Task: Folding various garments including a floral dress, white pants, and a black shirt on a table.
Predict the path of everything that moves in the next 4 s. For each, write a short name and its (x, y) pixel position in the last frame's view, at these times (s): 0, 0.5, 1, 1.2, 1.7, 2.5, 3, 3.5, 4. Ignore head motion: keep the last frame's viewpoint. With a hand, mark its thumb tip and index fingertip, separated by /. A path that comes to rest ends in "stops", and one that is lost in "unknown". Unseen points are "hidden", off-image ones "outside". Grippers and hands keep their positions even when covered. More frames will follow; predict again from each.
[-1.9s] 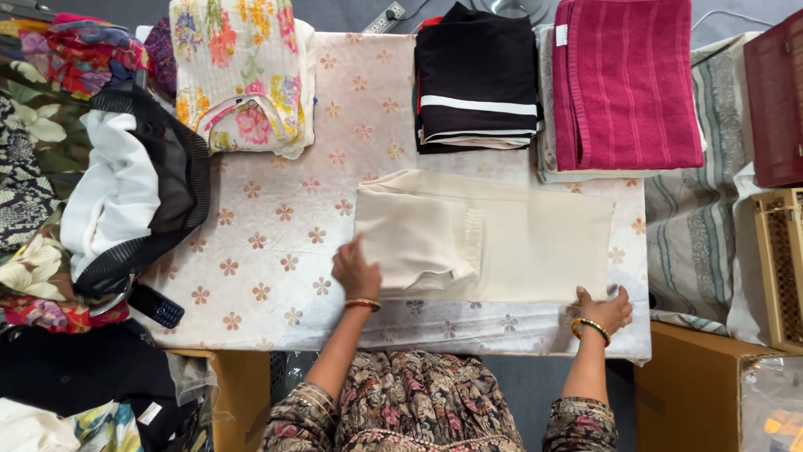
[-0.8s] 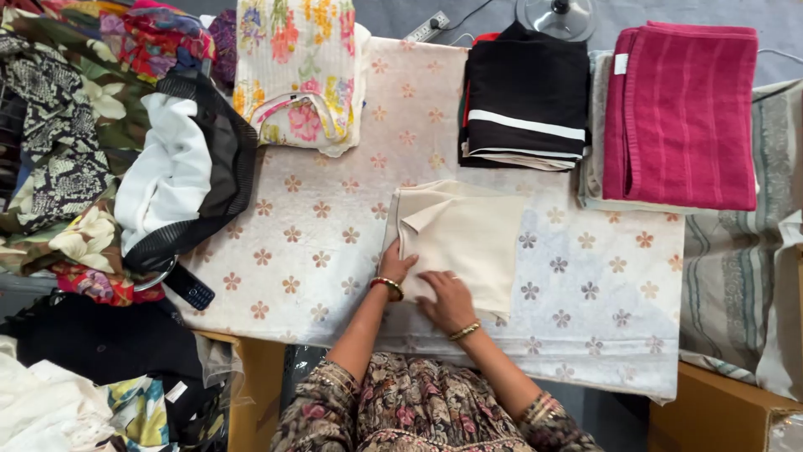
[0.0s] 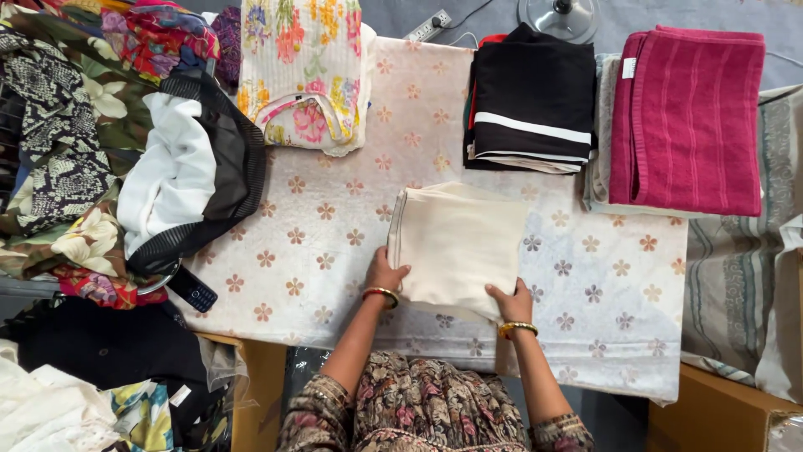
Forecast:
cream white pants: (457, 249) (444, 254) (423, 255) (420, 254) (423, 256) (562, 85) (540, 85) (543, 87) (542, 81)
left hand: (408, 267)/(387, 245) (384, 265)/(376, 235) (385, 262)/(352, 258) (405, 276)/(385, 267) (406, 278)/(386, 256) (503, 98)/(498, 82) (496, 80)/(483, 56) (496, 56)/(498, 40) (527, 106)/(527, 72)
right hand: (488, 286)/(507, 276) (471, 293)/(481, 287) (484, 257)/(507, 235) (474, 254)/(486, 229) (463, 272)/(470, 249) (586, 141)/(606, 124) (578, 97)/(591, 75) (583, 82)/(600, 61) (531, 110)/(554, 76)

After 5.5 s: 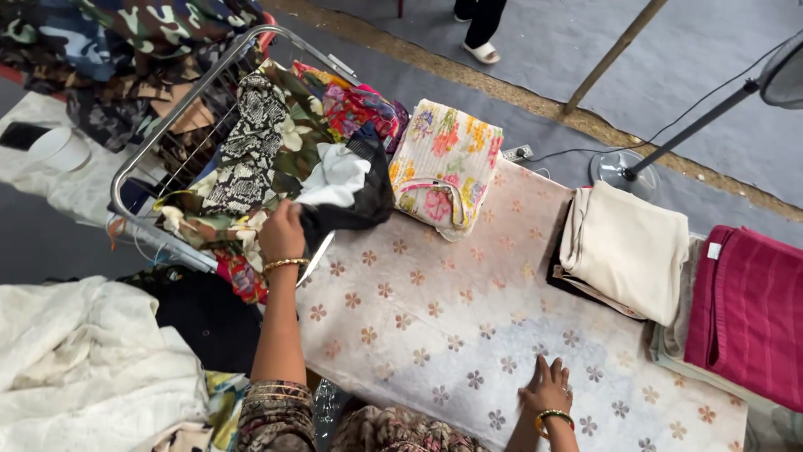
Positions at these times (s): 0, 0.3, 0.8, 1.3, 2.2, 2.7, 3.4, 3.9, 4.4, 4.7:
black, gray and white shirt: (344, 183) (379, 230) (609, 400) (505, 345) (475, 349) (464, 354) (469, 371) (468, 373) (489, 357) (517, 354)
left hand: (303, 209)/(299, 209) (444, 260)/(450, 256) (593, 389)/(612, 352) (412, 327)/(384, 297) (371, 293)/(352, 266) (378, 312)/(384, 287) (483, 356)/(515, 349) (449, 315)/(451, 315) (442, 300)/(447, 280) (425, 250)/(440, 239)
right hand: (520, 390)/(542, 352) (519, 369)/(542, 337) (606, 384)/(622, 363) (569, 402)/(577, 372) (536, 391)/(537, 380) (516, 334)/(531, 326) (539, 411)/(534, 393) (566, 424)/(567, 408) (638, 411)/(641, 404) (679, 375)/(680, 370)

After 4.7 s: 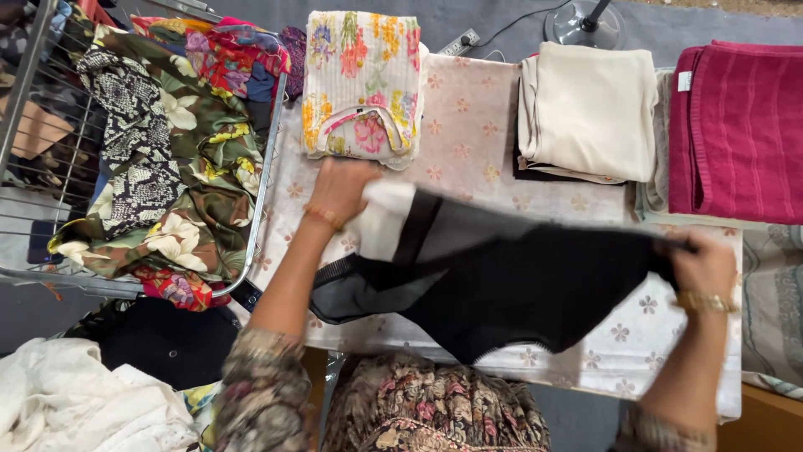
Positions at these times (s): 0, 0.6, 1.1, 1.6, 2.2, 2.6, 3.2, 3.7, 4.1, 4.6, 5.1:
black, gray and white shirt: (483, 274) (446, 235) (428, 237) (427, 228) (474, 262) (597, 289) (581, 272) (479, 228) (477, 240) (464, 241) (469, 213)
left hand: (366, 195)/(379, 179) (345, 283)/(317, 257) (396, 295)/(406, 281) (400, 262)/(389, 235) (427, 234)/(428, 232) (553, 220)/(558, 200) (476, 155)/(486, 159) (407, 225)/(417, 220) (412, 326)/(422, 313) (376, 326)/(380, 319) (384, 248)/(365, 221)
right hand: (664, 245)/(665, 240) (463, 344)/(460, 312) (478, 308)/(473, 265) (508, 256)/(510, 252) (639, 274)/(640, 272) outside (481, 367)/(475, 344) (459, 326)/(452, 312) (564, 350)/(559, 330) (553, 350)/(542, 338) (560, 304)/(578, 278)

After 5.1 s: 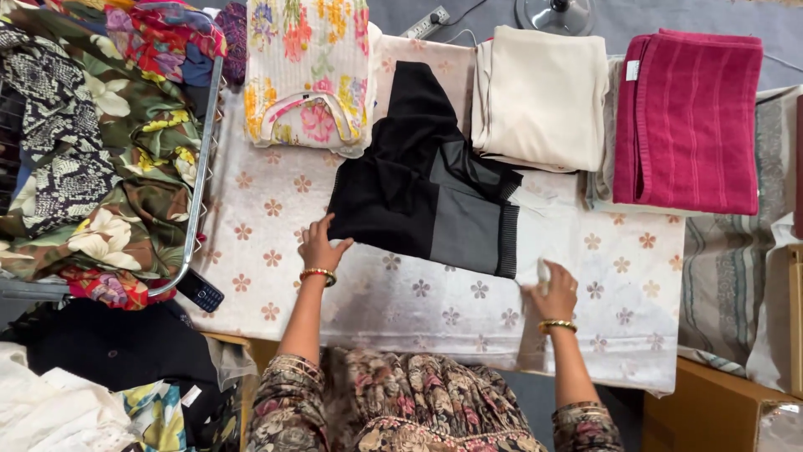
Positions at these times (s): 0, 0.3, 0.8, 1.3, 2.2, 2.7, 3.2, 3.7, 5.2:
black, gray and white shirt: (435, 201) (434, 204) (431, 205) (432, 202) (418, 234) (424, 228) (424, 232) (428, 232) (438, 224)
left hand: (352, 239)/(331, 212) (343, 247)/(331, 233) (336, 241)/(323, 226) (318, 255)/(308, 248) (345, 286)/(339, 268) (391, 299)/(391, 268) (386, 279)/(383, 249) (358, 261)/(343, 241) (360, 276)/(343, 267)
right hand: (527, 288)/(543, 262) (530, 285)/(533, 277) (539, 291)/(537, 280) (569, 290)/(561, 286) (516, 313)/(513, 296) (478, 260)/(478, 237) (515, 230)/(531, 210) (501, 280)/(507, 261) (427, 301)/(413, 287)

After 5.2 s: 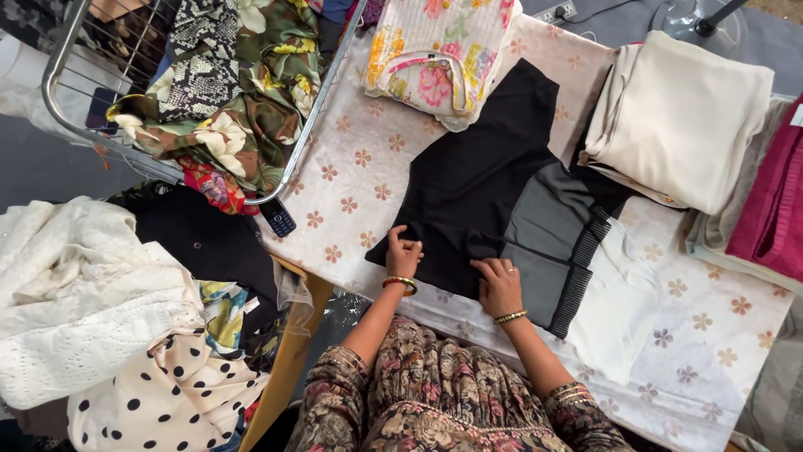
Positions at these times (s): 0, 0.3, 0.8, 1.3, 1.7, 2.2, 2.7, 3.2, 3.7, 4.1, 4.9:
black, gray and white shirt: (514, 213) (510, 214) (510, 211) (499, 212) (492, 221) (490, 226) (488, 220) (489, 225) (483, 240) (475, 266) (479, 266)
left hand: (420, 241)/(406, 227) (443, 258)/(428, 230) (435, 257)/(426, 233) (388, 270)/(406, 253) (375, 273)/(398, 267) (452, 266)/(459, 248) (481, 299)/(500, 277) (463, 143)/(458, 120) (433, 177)/(431, 162) (393, 220)/(400, 217) (428, 213)/(432, 195)
right hand: (481, 283)/(473, 265) (472, 271)/(479, 248) (483, 274)/(494, 264) (567, 330)/(566, 314) (562, 341)/(560, 337) (592, 263)/(597, 252) (613, 205)/(618, 203) (584, 206)/(608, 184) (595, 248)/(600, 240) (591, 292)/(592, 281) (610, 293)/(618, 270)

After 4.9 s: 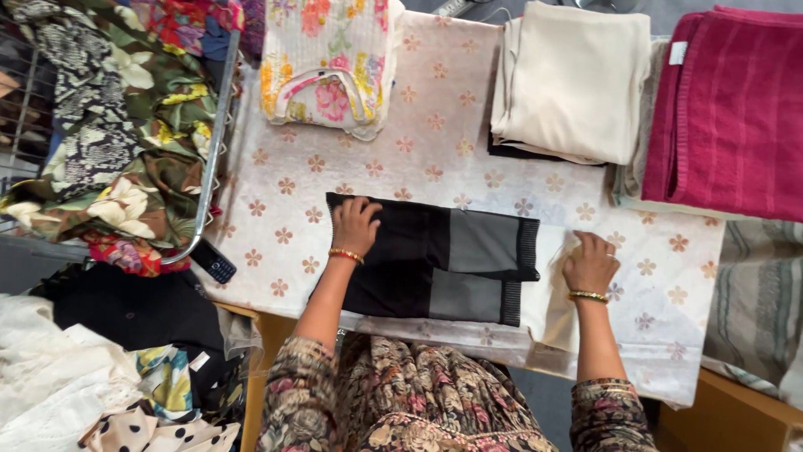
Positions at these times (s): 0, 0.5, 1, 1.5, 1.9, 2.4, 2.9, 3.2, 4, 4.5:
left hand: (378, 223)/(376, 205) (368, 250)/(370, 246) (408, 268)/(400, 224) (403, 272)/(396, 230) (401, 273)/(395, 231) (423, 262)/(423, 228) (550, 290)/(566, 278) (533, 276)/(552, 267) (534, 292)/(543, 290) (534, 294)/(546, 288)
right hand: (570, 259)/(573, 236) (587, 269)/(594, 242) (584, 249)/(581, 233) (564, 259)/(557, 241) (557, 273)/(555, 258) (619, 308)/(632, 295) (561, 316)/(579, 303) (558, 306)/(570, 301) (573, 288)/(589, 275) (558, 275)/(593, 263)

